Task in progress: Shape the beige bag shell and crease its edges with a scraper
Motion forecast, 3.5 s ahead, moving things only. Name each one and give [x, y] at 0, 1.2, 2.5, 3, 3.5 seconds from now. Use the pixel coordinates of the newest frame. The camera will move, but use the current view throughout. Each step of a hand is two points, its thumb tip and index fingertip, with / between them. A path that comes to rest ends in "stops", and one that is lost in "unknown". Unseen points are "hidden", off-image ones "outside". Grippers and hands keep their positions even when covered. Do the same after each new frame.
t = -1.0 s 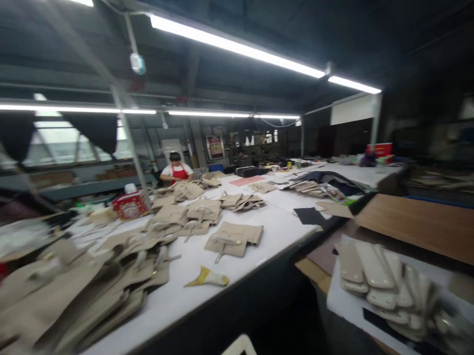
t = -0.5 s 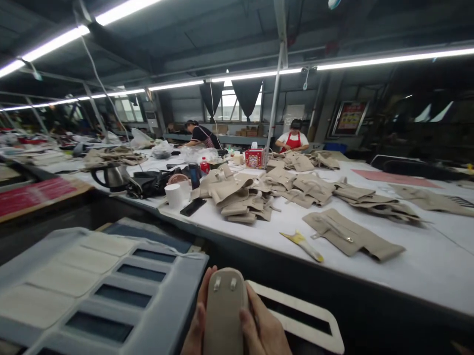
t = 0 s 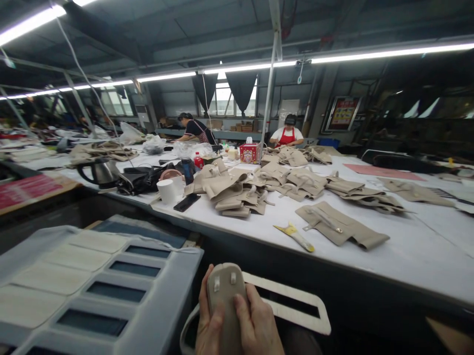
beige bag shell: [227, 308] [244, 310] hidden hidden outside
left hand: [218, 297]/[207, 273] [243, 309]/[232, 271] unknown
right hand: [238, 295]/[234, 299] [254, 284]/[252, 262] [252, 279]/[251, 263] unknown

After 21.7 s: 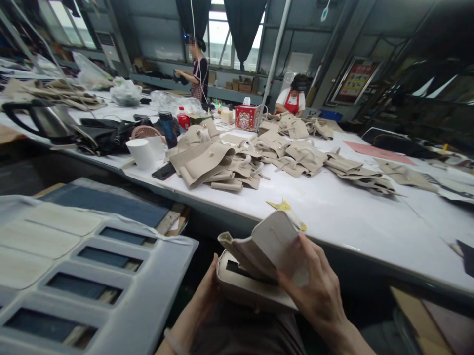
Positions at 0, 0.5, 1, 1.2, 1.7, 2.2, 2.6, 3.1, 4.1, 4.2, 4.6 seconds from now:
beige bag shell: [252, 298] [252, 294] [243, 298] [247, 261] [250, 262] [259, 270] [266, 270] [269, 269] [273, 267] stops
cream base panel with attached beige divider: [283, 248] [281, 251] [261, 273] [264, 284] [264, 273] [266, 272] [269, 273] [271, 273] [274, 276] stops
left hand: [218, 254]/[236, 259] [216, 252]/[236, 257] [216, 252]/[236, 254] [219, 251]/[237, 251] [216, 251]/[234, 250] [215, 250]/[234, 250] [216, 250]/[235, 253] [219, 247]/[237, 253] [225, 254]/[235, 253] [226, 253]/[235, 252] [228, 254]/[231, 247]
right hand: [284, 265]/[300, 235] [281, 260]/[281, 235] [272, 292]/[259, 259] [269, 300]/[256, 269] [253, 273]/[251, 273] [234, 273]/[229, 264] [236, 271]/[233, 265] [237, 270]/[234, 262] [236, 275]/[236, 260] stops

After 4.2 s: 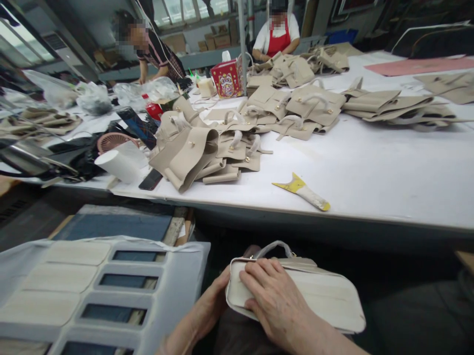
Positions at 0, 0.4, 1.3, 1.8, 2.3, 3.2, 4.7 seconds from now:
beige bag shell: [293, 276] [291, 270] [292, 281] [292, 264] [289, 273] [296, 282] [297, 300]
cream base panel with attached beige divider: [296, 296] [296, 293] [295, 297] [293, 285] [283, 291] [297, 291] [290, 293]
right hand: [244, 301]/[239, 282] [246, 298]/[239, 278] [248, 301]/[238, 284] [249, 292]/[242, 274] [344, 262]/[334, 279] [374, 283]/[346, 287] [349, 281]/[346, 306]

